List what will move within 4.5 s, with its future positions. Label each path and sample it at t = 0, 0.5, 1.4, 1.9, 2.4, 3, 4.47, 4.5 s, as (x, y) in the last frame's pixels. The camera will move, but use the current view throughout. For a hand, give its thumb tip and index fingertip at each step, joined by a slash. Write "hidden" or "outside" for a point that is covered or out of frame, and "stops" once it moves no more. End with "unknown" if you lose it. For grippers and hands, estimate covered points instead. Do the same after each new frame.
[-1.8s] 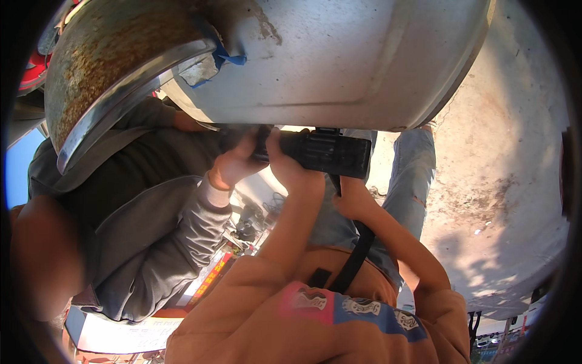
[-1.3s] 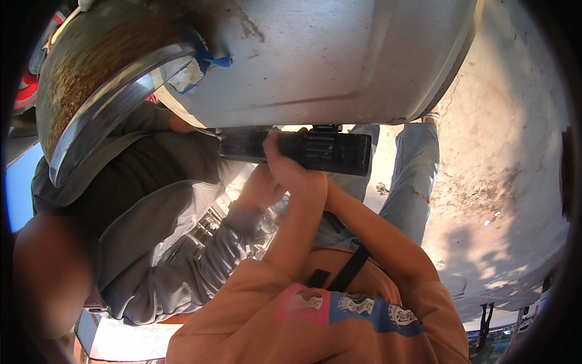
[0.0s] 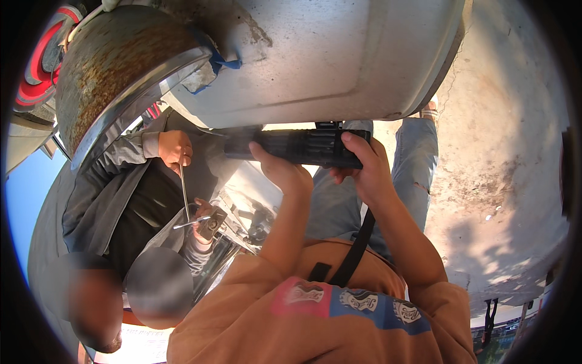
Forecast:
black LED light bar: (297, 147) (298, 150) (293, 155) (282, 164) (276, 166) (274, 171) stops
left hand: (250, 146)/(267, 130) (253, 145)/(269, 131) (251, 153)/(266, 133) (242, 162)/(257, 141) (239, 165)/(252, 144) (239, 170)/(250, 148) stops
right hand: (347, 134)/(335, 145) (347, 135)/(332, 148) (344, 141)/(333, 150) (329, 151)/(321, 161) (317, 155)/(313, 165) (310, 161)/(309, 167) (303, 166)/(304, 163) (303, 166)/(304, 163)

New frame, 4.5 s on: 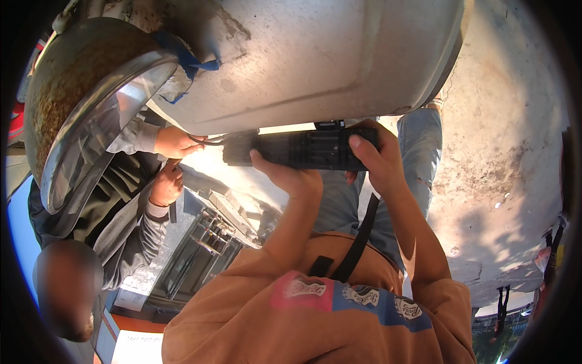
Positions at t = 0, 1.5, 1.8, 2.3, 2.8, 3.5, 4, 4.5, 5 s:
black LED light bar: (299, 150) (293, 153) (293, 152) (287, 154) (280, 143) (241, 138) (239, 151) (252, 173) (253, 180)
left hand: (251, 152)/(268, 124) (260, 148)/(274, 128) (264, 147)/(280, 126) (265, 149)/(282, 128) (260, 141)/(279, 123) (207, 135)/(218, 126) (211, 144)/(220, 137) (224, 158)/(230, 150) (226, 171)/(235, 157)
right hand: (352, 137)/(348, 137) (376, 134)/(364, 136) (385, 133)/(370, 132) (384, 136)/(368, 134) (372, 125)/(358, 128) (296, 155)/(290, 152) (250, 145)/(247, 138) (259, 163)/(254, 153) (270, 192)/(268, 188)

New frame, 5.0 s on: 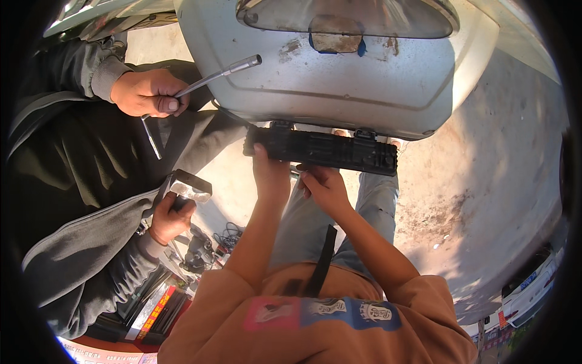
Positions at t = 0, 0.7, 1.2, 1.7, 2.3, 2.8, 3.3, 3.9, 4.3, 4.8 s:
black LED light bar: (321, 149) (313, 132) (313, 132) (313, 132) (313, 132) (313, 132) (313, 132) (313, 132) (313, 132) (347, 182)
left hand: (260, 140)/(270, 126) (302, 184)/(310, 180) (337, 197)/(338, 192) (349, 182)/(350, 173) (321, 178)/(320, 169) (335, 190)/(335, 182) (398, 190)/(397, 186) (311, 200)/(302, 196) (312, 144)/(305, 136) (424, 193)/(421, 174)
right hand: (304, 174)/(299, 171) (355, 166)/(347, 158) (395, 177)/(385, 167) (464, 173)/(455, 169) (479, 181)/(473, 179) (463, 191)/(458, 189) (478, 196)/(473, 193) (474, 198)/(468, 195) (460, 208)/(455, 206) (467, 206)/(462, 204)

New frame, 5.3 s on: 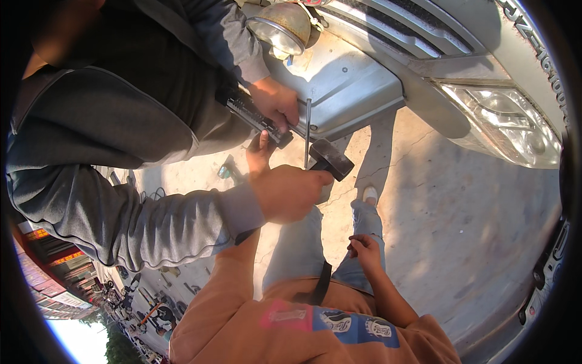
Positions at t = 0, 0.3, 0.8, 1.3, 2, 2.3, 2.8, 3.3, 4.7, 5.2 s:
black LED light bar: (255, 116) (254, 116) (252, 120) (252, 123) (254, 122) (253, 123) (254, 115) (258, 119) (258, 138) (261, 156)
left hand: (303, 201)/(311, 187) (307, 201)/(308, 194) (308, 192)/(302, 188) (319, 194)/(323, 189) (306, 194)/(318, 183) (306, 210)/(323, 201) (266, 134)/(268, 134) (258, 137)/(263, 136) (226, 109)/(235, 110) (233, 126)/(239, 125)
right hand: (353, 241)/(350, 239) (352, 242)/(349, 240) (349, 245)/(346, 243) (350, 246)/(347, 245) (348, 248)/(346, 246) (348, 247)/(346, 246) (348, 248)/(346, 246) (354, 243)/(350, 242) (287, 153)/(279, 157) (291, 171)/(285, 175)

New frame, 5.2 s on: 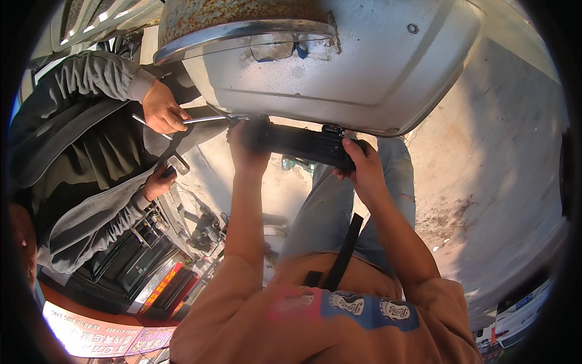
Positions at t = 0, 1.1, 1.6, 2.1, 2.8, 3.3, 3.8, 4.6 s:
black LED light bar: (298, 145) (299, 152) (298, 151) (296, 153) (294, 154) (286, 154) (262, 158) (254, 159)
left hand: (248, 124)/(255, 117) (237, 129)/(254, 120) (236, 129)/(256, 121) (235, 131)/(256, 124) (235, 133)/(253, 125) (227, 134)/(246, 126) (254, 148)/(273, 140) (223, 145)/(220, 133)
right hand: (348, 140)/(343, 147) (358, 148)/(351, 154) (357, 147)/(351, 149) (357, 148)/(349, 155) (356, 151)/(347, 155) (352, 149)/(344, 153) (329, 158)/(332, 145) (339, 175)/(336, 163)

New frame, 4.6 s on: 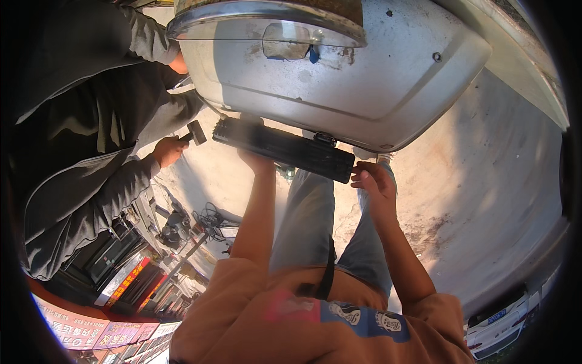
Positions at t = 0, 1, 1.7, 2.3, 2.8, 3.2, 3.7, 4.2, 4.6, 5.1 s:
black LED light bar: (284, 149) (259, 114) (256, 103) (256, 94) (258, 92) (259, 96) (260, 104) (260, 105) (257, 107) (259, 112)
silver T-handle socket wrench: (222, 100) (222, 100) (222, 100) (222, 100) (222, 100) (222, 100) (173, 107) (269, 107) (317, 125) (320, 129)
left hand: (248, 132)/(246, 120) (291, 106)/(280, 98) (242, 84)/(230, 90) (241, 81)/(221, 94) (239, 80)/(221, 98) (237, 92)/(234, 99) (175, 114)/(176, 107) (250, 111)/(254, 101) (297, 118)/(311, 121) (310, 128)/(333, 131)
right hand: (364, 173)/(360, 163) (339, 130)/(307, 128) (347, 119)/(303, 113) (350, 125)/(311, 109) (355, 124)/(313, 107) (351, 127)/(313, 105) (348, 121)/(307, 121) (343, 132)/(308, 138) (337, 136)/(305, 142) (342, 145)/(307, 145)

